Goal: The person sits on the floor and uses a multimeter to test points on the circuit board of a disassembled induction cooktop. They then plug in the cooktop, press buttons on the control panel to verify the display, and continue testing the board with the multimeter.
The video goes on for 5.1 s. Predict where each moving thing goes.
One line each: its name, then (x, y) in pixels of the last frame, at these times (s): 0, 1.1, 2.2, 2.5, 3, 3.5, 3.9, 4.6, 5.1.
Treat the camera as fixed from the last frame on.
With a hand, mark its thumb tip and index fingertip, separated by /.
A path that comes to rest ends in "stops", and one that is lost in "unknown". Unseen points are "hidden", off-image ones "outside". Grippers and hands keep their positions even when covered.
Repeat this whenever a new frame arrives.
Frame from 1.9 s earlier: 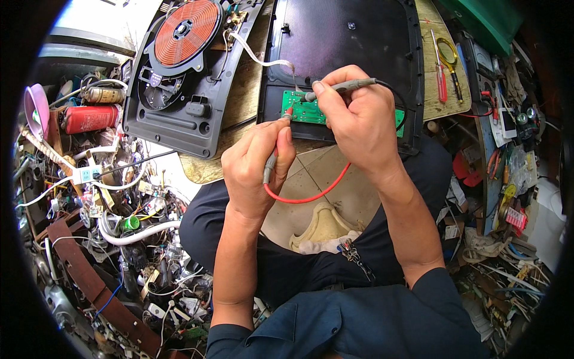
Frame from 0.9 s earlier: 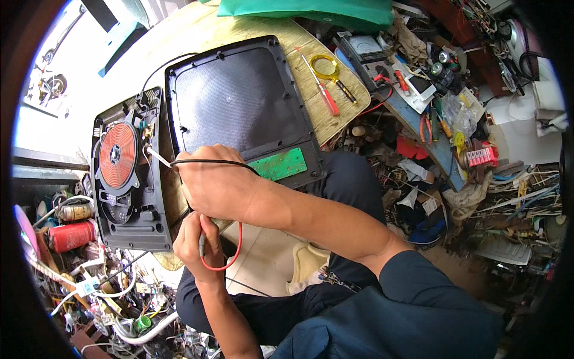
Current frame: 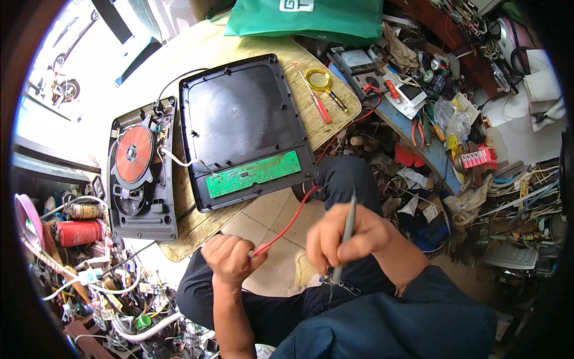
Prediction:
gray multimeter probe with red lead: (246, 255) (402, 145) hidden hidden hidden hidden hidden hidden hidden
gray multimeter probe with black lead: (346, 238) (396, 115) hidden hidden hidden hidden hidden hidden hidden
black cooktop top cover with control board: (244, 128) (244, 128) (244, 128) (240, 128) (239, 126) (224, 123) (171, 129) (139, 153) (139, 152)
left hand: (268, 241)/(246, 252) (308, 238)/(297, 240) (272, 218)/(262, 222) (265, 207)/(258, 198) (259, 203)/(257, 193) (233, 216)/(221, 212) (191, 218)/(173, 213) (157, 237)/(118, 237) (155, 233)/(107, 240)
right hand: (341, 258)/(336, 264) (386, 111)/(381, 111) (348, 137)/(350, 132) (315, 154)/(315, 165) (314, 157)/(316, 165) (251, 157)/(285, 158) (161, 199)/(173, 186) (254, 212)/(253, 207) (218, 260)/(200, 233)

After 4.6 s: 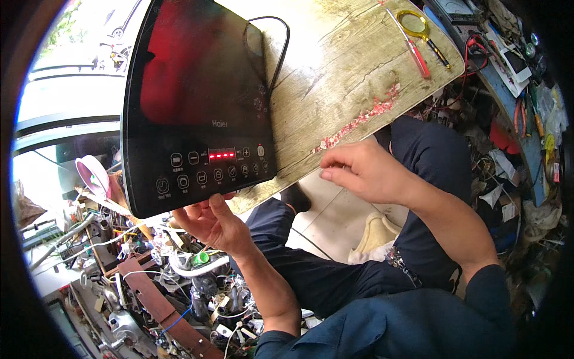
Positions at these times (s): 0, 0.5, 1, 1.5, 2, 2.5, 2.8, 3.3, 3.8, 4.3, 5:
left hand: (211, 195)/(167, 196) (209, 191)/(156, 199) (201, 191)/(147, 200) (201, 189)/(153, 197) (201, 189)/(157, 195) (202, 190)/(156, 196) (205, 190)/(157, 198) (204, 191)/(156, 197) (203, 192)/(156, 197) (201, 192)/(156, 196) (205, 190)/(157, 197)
right hand: (327, 174)/(328, 167) (277, 222)/(260, 191) (270, 220)/(252, 183) (282, 217)/(266, 192) (279, 210)/(263, 185) (272, 201)/(254, 167) (269, 201)/(252, 165) (266, 207)/(252, 164) (266, 208)/(251, 164) (260, 208)/(241, 164) (265, 210)/(240, 166)

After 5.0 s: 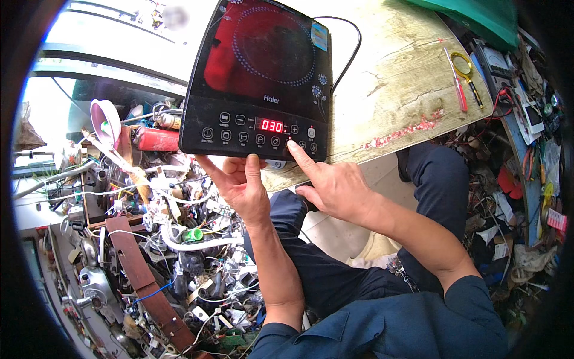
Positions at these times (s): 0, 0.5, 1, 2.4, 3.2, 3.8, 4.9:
right hand: (304, 192)/(296, 142) (306, 191)/(296, 142) (306, 190)/(296, 142) (286, 186)/(270, 140) (282, 190)/(270, 140) (283, 190)/(269, 140) (273, 168)/(238, 134)

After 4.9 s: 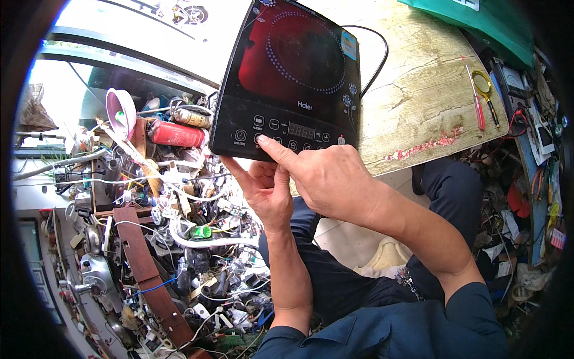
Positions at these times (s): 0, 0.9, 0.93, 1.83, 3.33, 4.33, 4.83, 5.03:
right hand: (300, 173)/(268, 136) (292, 185)/(262, 140) (290, 184)/(260, 139) (350, 197)/(353, 163) (345, 176)/(344, 155) (346, 175)/(345, 157) (346, 173)/(337, 152) (345, 176)/(336, 152)

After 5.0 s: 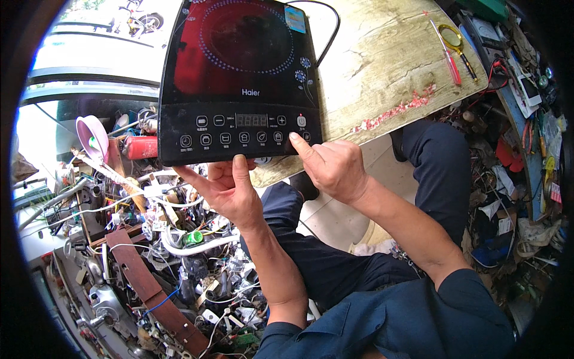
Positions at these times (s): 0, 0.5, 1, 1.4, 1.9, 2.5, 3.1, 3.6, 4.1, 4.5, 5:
black cooktop top cover with control board: (241, 75) (242, 74) (243, 72) (245, 65) (351, 40) (358, 69) (361, 70) (349, 53) (253, 64) (247, 64) (248, 64)
left hand: (240, 157)/(173, 161) (241, 156)/(174, 161) (244, 155)/(176, 160) (258, 153)/(181, 155) (388, 142)/(426, 100) (413, 143)/(420, 116) (406, 143)/(402, 142) (344, 157)/(379, 125) (250, 158)/(159, 155) (237, 161)/(152, 158) (240, 159)/(157, 155)
right hand: (311, 157)/(295, 134) (312, 153)/(298, 133) (313, 150)/(299, 131) (317, 151)/(313, 125) (483, 34)/(420, 23) (447, 76)/(432, 75) (440, 78)/(428, 84) (477, 48)/(416, 27) (321, 137)/(317, 116) (297, 163)/(295, 129) (291, 165)/(292, 127)

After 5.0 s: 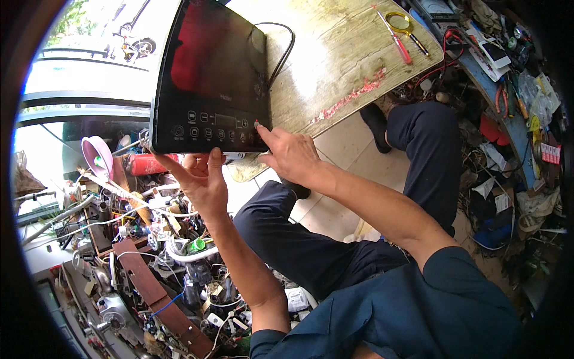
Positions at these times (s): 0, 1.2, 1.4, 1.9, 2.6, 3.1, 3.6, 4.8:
black cooktop top cover with control board: (215, 79) (251, 61) (294, 59) (307, 68) (214, 79) (212, 81) (213, 84) (309, 72)
left hand: (216, 152)/(153, 152) (265, 139)/(203, 115) (317, 132)/(304, 85) (348, 127)/(378, 89) (220, 151)/(158, 153) (215, 153)/(154, 157) (214, 154)/(153, 157) (357, 124)/(360, 101)
right hand: (264, 159)/(261, 126) (314, 53)/(304, 48) (374, 39)/(348, 42) (405, 56)/(383, 57) (272, 155)/(274, 125) (259, 156)/(259, 126) (260, 156)/(259, 127) (386, 64)/(374, 69)

